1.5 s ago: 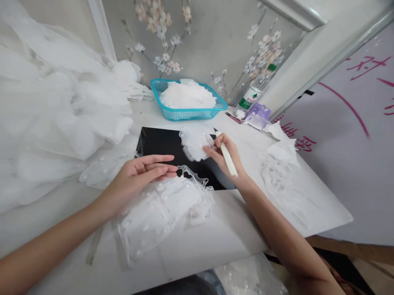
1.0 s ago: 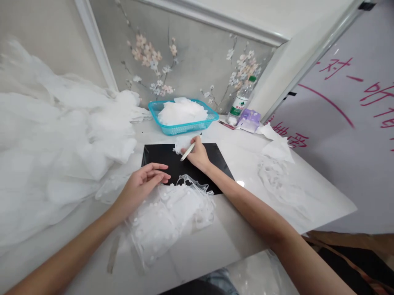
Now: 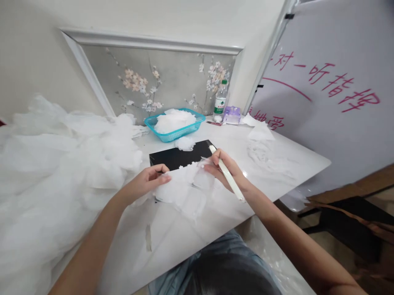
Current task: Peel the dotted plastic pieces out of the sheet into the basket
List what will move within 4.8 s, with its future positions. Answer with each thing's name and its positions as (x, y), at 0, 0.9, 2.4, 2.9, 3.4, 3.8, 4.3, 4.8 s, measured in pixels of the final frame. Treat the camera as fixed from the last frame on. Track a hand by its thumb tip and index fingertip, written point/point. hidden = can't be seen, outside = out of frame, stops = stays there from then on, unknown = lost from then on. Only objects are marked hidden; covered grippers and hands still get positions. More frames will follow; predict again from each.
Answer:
pale long-handled craft knife: (227, 175) (210, 150) hidden (240, 142) (199, 158) (183, 175) (183, 170) (189, 159)
translucent sheet of molded plastic pieces: (186, 188) (186, 182) (200, 148) (199, 174) (192, 179) (196, 175) (194, 182) (194, 182)
left hand: (172, 177)/(169, 181) (169, 178)/(166, 181) (134, 147)/(126, 152) (164, 168)/(160, 165) (172, 180)/(169, 171) (158, 176)/(160, 178) (154, 180)/(157, 174) (159, 184)/(157, 175)
right hand: (206, 167)/(216, 165) (194, 162)/(203, 153) unknown

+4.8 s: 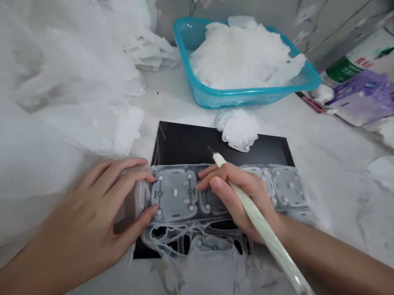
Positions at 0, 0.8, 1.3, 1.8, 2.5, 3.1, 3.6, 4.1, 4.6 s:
pale long-handled craft knife: (257, 220) (288, 224) (277, 220) (275, 231) (273, 230) (272, 243) (265, 237) (268, 240) (262, 188)
left hand: (152, 207)/(154, 183) (159, 218)/(158, 177) (158, 224)/(158, 180) (154, 217)/(157, 179) (148, 212)/(157, 178) (149, 214)/(156, 181) (160, 259)/(165, 250) (182, 278)/(182, 237) (172, 265)/(190, 236)
right hand: (208, 181)/(205, 192) (247, 186)/(218, 150) (201, 240)/(193, 238) (199, 243)/(190, 243) (199, 243)/(190, 243) (199, 246)/(185, 245) (195, 245)/(182, 241) (198, 240)/(190, 248) (206, 231)/(202, 230)

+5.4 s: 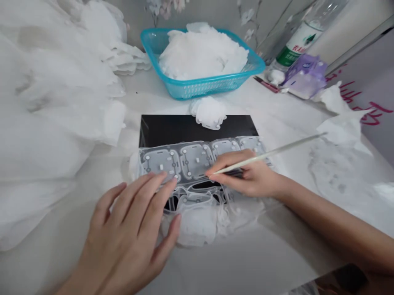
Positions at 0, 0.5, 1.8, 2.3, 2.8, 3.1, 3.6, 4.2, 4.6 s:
pale long-handled craft knife: (265, 156) (261, 167) (291, 151) (299, 149) (304, 143) (338, 140) (333, 145) (373, 130) (353, 133)
left hand: (177, 214)/(176, 183) (198, 219)/(200, 182) (234, 207)/(231, 172) (241, 206)/(230, 172) (240, 204)/(226, 172) (261, 199)/(241, 170) (266, 210)/(255, 172) (258, 203)/(255, 169) (263, 204)/(256, 170)
right hand: (213, 176)/(207, 177) (214, 179)/(207, 181) (247, 171)/(240, 168) (255, 168)/(251, 174) (265, 162)/(256, 161) (285, 155)/(276, 155) (279, 158)/(271, 158) (305, 147)/(302, 145) (296, 147)/(291, 146)

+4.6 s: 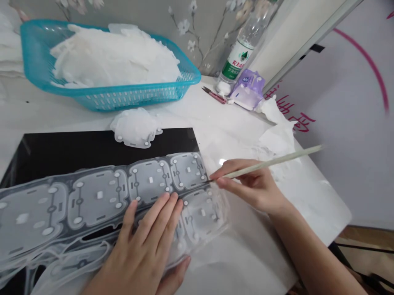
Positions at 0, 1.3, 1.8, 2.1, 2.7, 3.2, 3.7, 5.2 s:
pale long-handled craft knife: (263, 165) (224, 205) (254, 178) (247, 177) (250, 178) (273, 174) (266, 166) (282, 163)
left hand: (190, 255)/(185, 207) (184, 250)/(185, 207) (187, 253)/(188, 204) (187, 255)/(187, 207) (185, 248)/(188, 206) (184, 251)/(188, 204) (188, 254)/(190, 203) (186, 246)/(190, 195)
right hand: (219, 179)/(214, 177) (207, 198)/(197, 192) (245, 169)/(216, 154) (212, 186)/(207, 179) (210, 190)/(202, 189) (229, 184)/(222, 185) (224, 182)/(222, 182) (230, 174)/(228, 172)

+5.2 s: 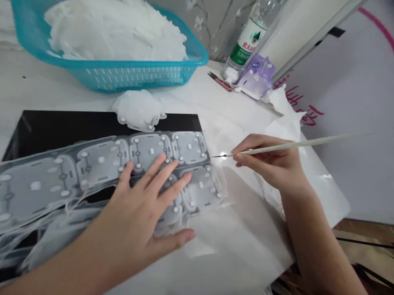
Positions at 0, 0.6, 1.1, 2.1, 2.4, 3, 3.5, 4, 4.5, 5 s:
pale long-handled craft knife: (289, 146) (218, 194) (233, 187) (288, 190) (271, 171) (255, 176) (258, 165) (257, 167) (287, 161) (263, 184)
translucent sheet of molded plastic pieces: (120, 187) (114, 173) (113, 177) (115, 178) (116, 177) (116, 177) (116, 177) (116, 177) (116, 177) (109, 180)
left hand: (187, 225)/(192, 178) (167, 181)/(175, 151) unknown
right hand: (234, 158)/(232, 156) (208, 181)/(218, 175) (200, 174)/(220, 165) (291, 167)/(240, 159) (227, 170)/(224, 166) (209, 191)/(203, 191) (210, 189)/(205, 194) (217, 187)/(212, 188) (236, 174)/(229, 169) (175, 161)/(158, 131)

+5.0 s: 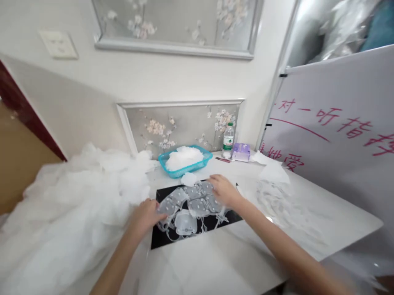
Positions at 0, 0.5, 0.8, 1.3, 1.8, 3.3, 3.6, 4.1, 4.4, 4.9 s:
pale long-handled craft knife: (248, 190) (246, 201) stops
translucent sheet of molded plastic pieces: (191, 206) (187, 207) (186, 210) (194, 209) (199, 209) (202, 207) (203, 208) (199, 208) stops
left hand: (164, 212)/(159, 209) (154, 195)/(153, 194) (148, 201)/(148, 203) (174, 205)/(173, 201) (175, 203)/(176, 199) (177, 198)/(177, 202) (179, 201)/(178, 203) (172, 201)/(169, 211) (172, 199)/(159, 190) (175, 198)/(174, 199)
right hand: (215, 190)/(207, 181) (182, 190)/(186, 176) (194, 186)/(202, 181) (182, 197)/(182, 189) (177, 206)/(174, 198) (179, 199)/(178, 201) (183, 194)/(183, 195) (200, 178)/(198, 181) (182, 196)/(184, 190) (187, 186)/(187, 189)

